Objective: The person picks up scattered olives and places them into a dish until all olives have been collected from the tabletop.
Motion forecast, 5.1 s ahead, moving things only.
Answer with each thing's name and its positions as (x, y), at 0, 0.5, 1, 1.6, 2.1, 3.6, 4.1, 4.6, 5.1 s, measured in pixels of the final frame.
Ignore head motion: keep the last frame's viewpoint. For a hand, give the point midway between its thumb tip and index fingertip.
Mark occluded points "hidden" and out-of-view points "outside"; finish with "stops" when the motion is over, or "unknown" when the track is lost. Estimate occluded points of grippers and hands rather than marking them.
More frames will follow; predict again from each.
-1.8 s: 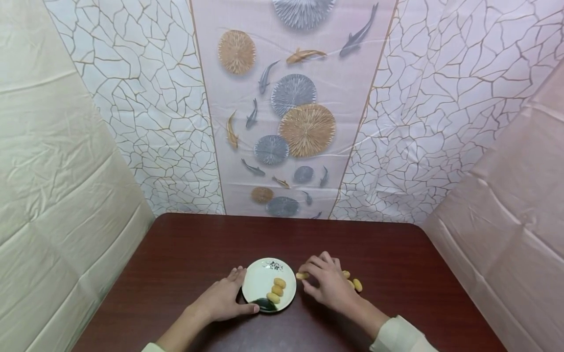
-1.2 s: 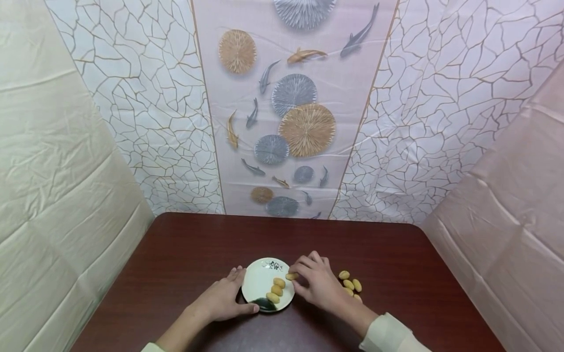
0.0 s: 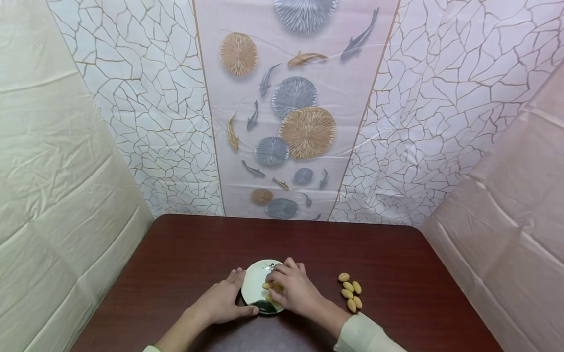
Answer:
right hand: (274, 285) (271, 286) (268, 288) (268, 287) (276, 286) (319, 286) (334, 286) (344, 290) (348, 294)

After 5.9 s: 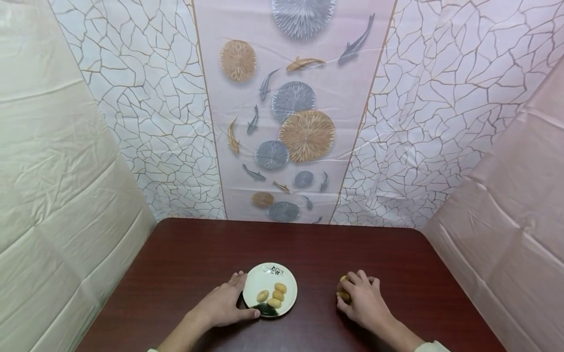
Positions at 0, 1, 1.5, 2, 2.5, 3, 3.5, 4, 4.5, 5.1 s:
yellow olive: (343, 294) (323, 292) (314, 289) (304, 287) (295, 285) (290, 282) (285, 277) (283, 276) stops
right hand: (343, 293) (325, 291) (315, 289) (305, 286) (297, 285) (292, 281) (287, 278) (285, 277) (284, 275) (289, 274)

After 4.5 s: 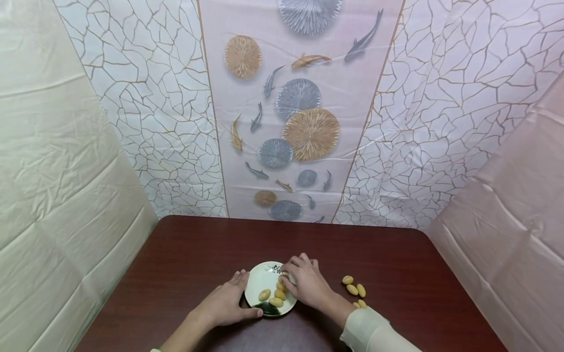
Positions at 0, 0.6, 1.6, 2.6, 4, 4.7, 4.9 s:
right hand: (286, 274) (291, 273) (313, 281) (334, 279) (346, 279) (339, 278) (335, 279)

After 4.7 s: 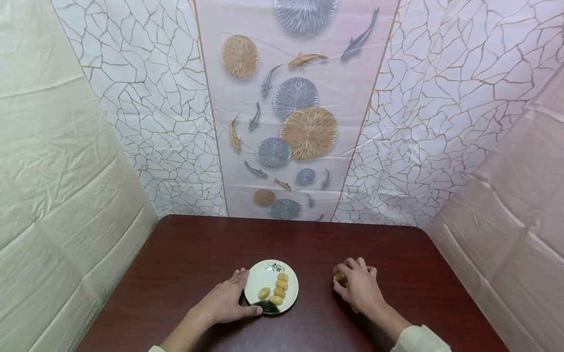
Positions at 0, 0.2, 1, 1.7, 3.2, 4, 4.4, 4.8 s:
yellow olive: (339, 277) (335, 277) (319, 279) (299, 281) (273, 283) stops
right hand: (338, 277) (334, 277) (320, 278) (300, 281) (276, 284) stops

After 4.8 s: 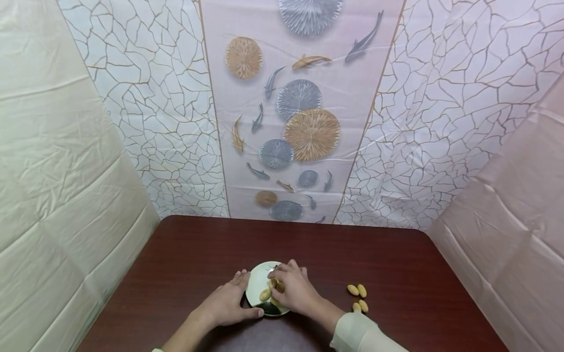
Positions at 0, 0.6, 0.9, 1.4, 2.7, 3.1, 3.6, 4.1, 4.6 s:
right hand: (276, 283) (280, 280) (289, 278) (306, 277) (344, 291) (352, 290) (354, 289) (354, 288) (351, 286)

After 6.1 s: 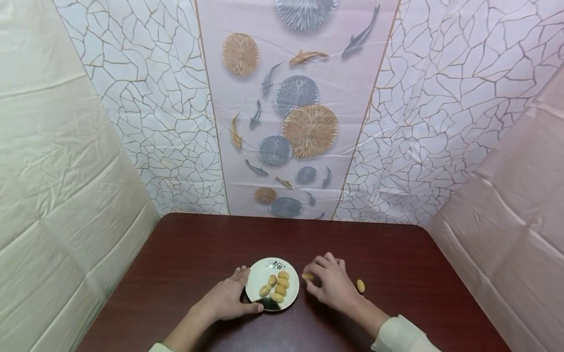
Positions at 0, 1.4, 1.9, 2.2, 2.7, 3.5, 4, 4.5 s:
yellow olive: (308, 277) (282, 269) (278, 268) (276, 269) stops
right hand: (311, 276) (285, 270) (281, 269) (277, 269) (277, 269) (286, 270) (305, 273) (324, 275)

